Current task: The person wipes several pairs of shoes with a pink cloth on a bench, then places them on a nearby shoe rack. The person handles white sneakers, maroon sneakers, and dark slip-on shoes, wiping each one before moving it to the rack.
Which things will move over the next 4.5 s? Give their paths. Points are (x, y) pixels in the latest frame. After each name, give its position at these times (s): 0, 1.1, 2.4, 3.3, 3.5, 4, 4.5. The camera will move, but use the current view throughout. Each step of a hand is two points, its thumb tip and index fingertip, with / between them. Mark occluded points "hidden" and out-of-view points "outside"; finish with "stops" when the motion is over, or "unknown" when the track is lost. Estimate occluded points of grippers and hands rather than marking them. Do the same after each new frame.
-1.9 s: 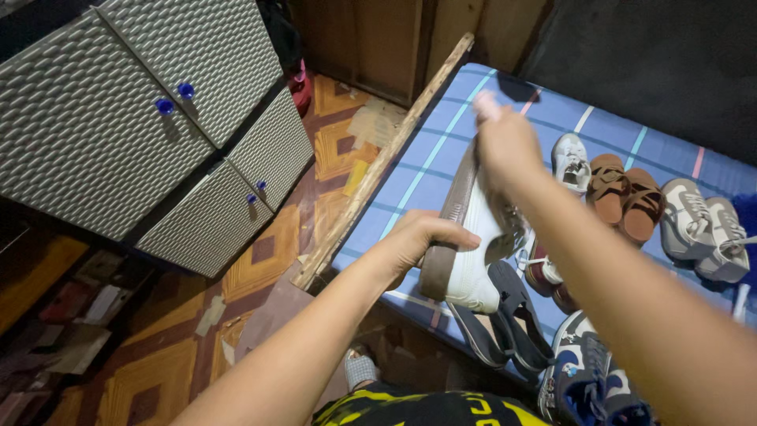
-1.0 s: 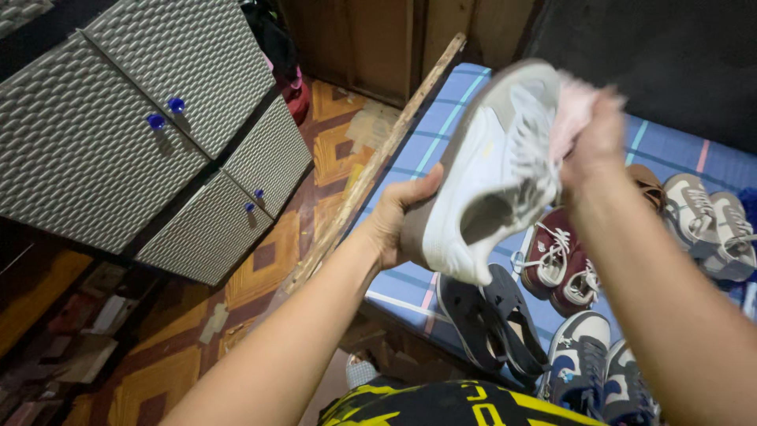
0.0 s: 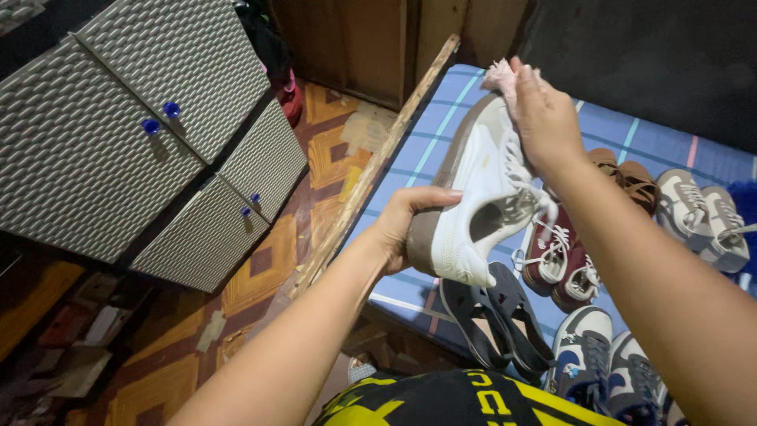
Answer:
white sneaker with brown sole: (479, 189) (426, 164) (405, 177) (416, 153) (431, 167) (457, 125) (431, 144)
pink cloth: (502, 79) (504, 106) (501, 132) (409, 188) (465, 217) (459, 154) (412, 188)
left hand: (452, 191)/(472, 199) (390, 176)/(415, 184) (375, 162)/(418, 180) (383, 164)/(426, 163) (399, 155)/(444, 164) (447, 178)/(473, 178) (414, 186)/(438, 183)
right hand: (516, 68)/(497, 64) (496, 98)/(472, 116) (541, 96)/(514, 104) (420, 209)/(417, 175) (494, 223)/(471, 211) (445, 193)/(459, 146) (432, 218)/(423, 162)

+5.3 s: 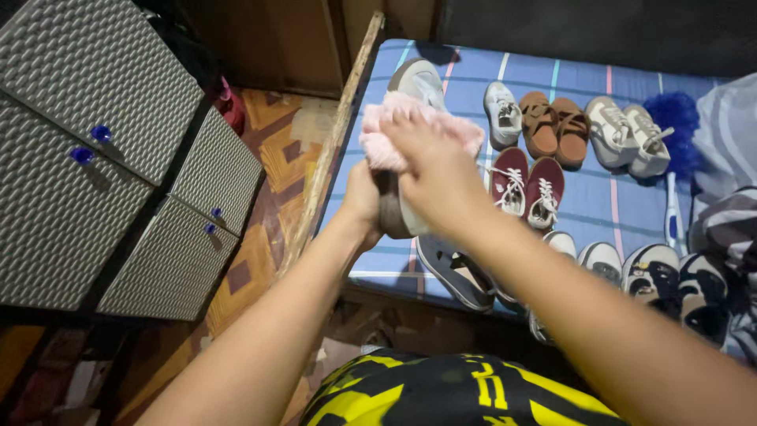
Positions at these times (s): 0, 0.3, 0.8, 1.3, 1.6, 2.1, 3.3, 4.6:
white sneaker with brown sole: (412, 148) (432, 182) (416, 190) (422, 186) (433, 186) (426, 189) (364, 123) (370, 130)
pink cloth: (408, 130) (422, 85) (394, 128) (410, 102) (450, 82) (431, 93) (415, 122) (444, 149)
left hand: (381, 154)/(410, 154) (413, 156)/(444, 166) (397, 162)/(429, 171) (401, 161)/(433, 169) (403, 170)/(431, 175) (401, 165)/(432, 174) (332, 128)/(370, 127) (336, 125)/(368, 117)
right hand: (411, 171)/(379, 128) (451, 112)/(419, 73) (399, 149)/(367, 130) (433, 130)/(414, 119) (451, 88)/(427, 85) (432, 113)/(411, 108) (415, 130)/(399, 116) (443, 122)/(423, 122)

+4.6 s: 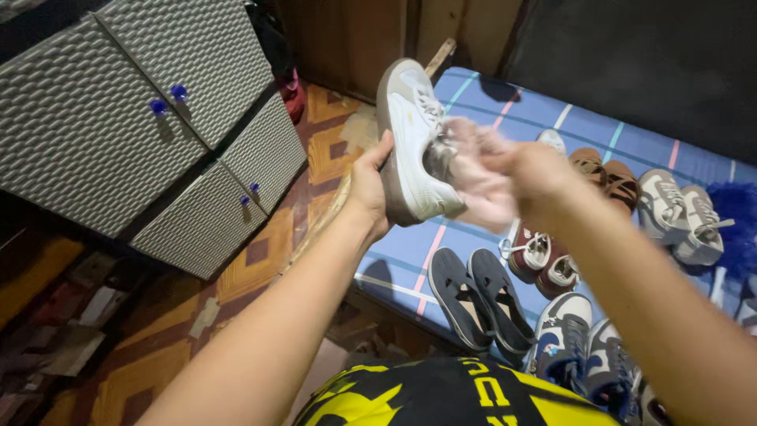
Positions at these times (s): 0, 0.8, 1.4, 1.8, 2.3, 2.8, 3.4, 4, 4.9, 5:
white sneaker with brown sole: (414, 142) (417, 143) (456, 161) (474, 205) (458, 231) (344, 238) outside outside outside outside
pink cloth: (479, 175) (446, 190) (484, 188) (501, 265) (492, 279) hidden hidden hidden hidden hidden
left hand: (385, 129)/(415, 130) (402, 148)/(442, 148) (433, 164)/(470, 164) (438, 194)/(476, 195) (421, 216)/(458, 220) (310, 237)/(348, 225) outside outside outside outside
right hand: (484, 150)/(465, 146) (466, 242)/(431, 204) (491, 244)/(465, 196) (527, 268)/(522, 250) (466, 277)/(467, 266) (354, 273)/(360, 254) outside outside outside outside

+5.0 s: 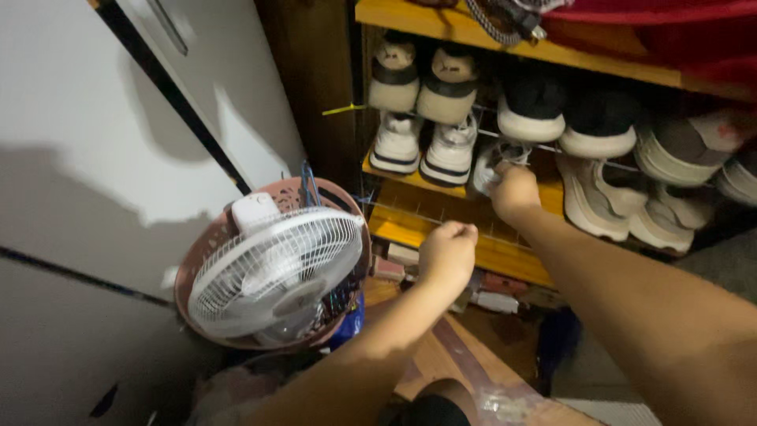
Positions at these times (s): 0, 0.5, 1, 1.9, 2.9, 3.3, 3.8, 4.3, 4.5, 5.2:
left hand: (473, 222)/(470, 231) (500, 242)/(496, 246) (731, 321)/(676, 283) unknown
right hand: (488, 183)/(497, 170) (498, 220)/(513, 185) (738, 359)/outside unknown

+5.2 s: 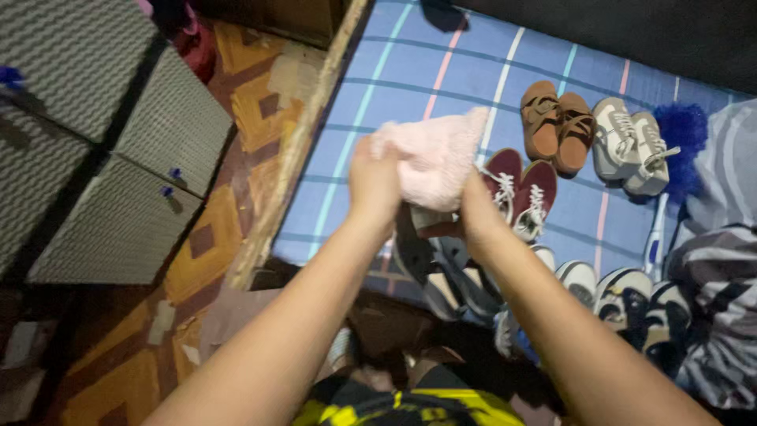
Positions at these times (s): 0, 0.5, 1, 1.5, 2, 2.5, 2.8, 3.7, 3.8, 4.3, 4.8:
white sneaker with brown sole: (435, 213) (398, 237) (357, 190) (403, 189) (376, 169) (357, 174) (373, 192) (388, 188) (371, 206) (391, 199) (393, 184)
pink cloth: (433, 157) (407, 193) (408, 215) (512, 154) (381, 170) (353, 150) (356, 73) (385, 41) (365, 91) (386, 67) (384, 26)
left hand: (394, 141)/(395, 130) (345, 166)/(368, 194) (339, 198)/(374, 211) (372, 203)/(400, 203) (382, 201)/(399, 185) (354, 198)/(374, 188) (369, 200)/(383, 198) (370, 201)/(390, 198) (360, 202)/(385, 197) (364, 214)/(391, 211) (355, 208)/(388, 204)
right hand: (459, 159)/(429, 168) (417, 187)/(405, 187) (436, 209)/(417, 187) (559, 124)/(522, 111) (418, 213)/(383, 160) (382, 185)/(360, 129) (377, 100)/(376, 49) (389, 61)/(367, 37) (388, 110)/(351, 65) (403, 84)/(363, 59) (397, 33)/(370, 18)

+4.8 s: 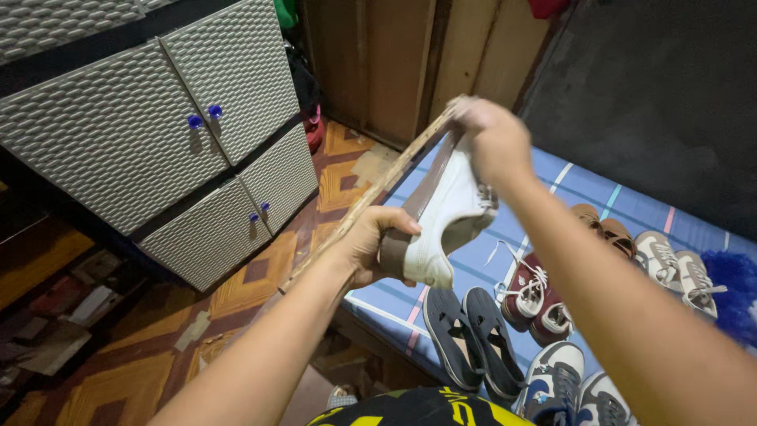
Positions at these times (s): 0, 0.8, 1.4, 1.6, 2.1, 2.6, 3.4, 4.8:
white sneaker with brown sole: (447, 211) (429, 247) (437, 237) (423, 240) (419, 239) (419, 243) (432, 229) (453, 159)
pink cloth: (465, 112) (425, 148) (441, 124) (417, 149) (410, 147) (407, 148) (423, 113) (460, 65)
left hand: (413, 222)/(435, 234) (416, 176)/(460, 206) (403, 173)/(455, 199) (396, 173)/(442, 189) (398, 165)/(432, 172) (396, 167)/(445, 185) (402, 162)/(442, 176) (384, 145)/(432, 191)
right hand: (471, 121)/(455, 109) (424, 171)/(430, 130) (437, 131)/(453, 103) (428, 178)/(410, 136) (428, 188)/(402, 136) (422, 186)/(402, 138) (435, 147)/(416, 95) (445, 107)/(439, 89)

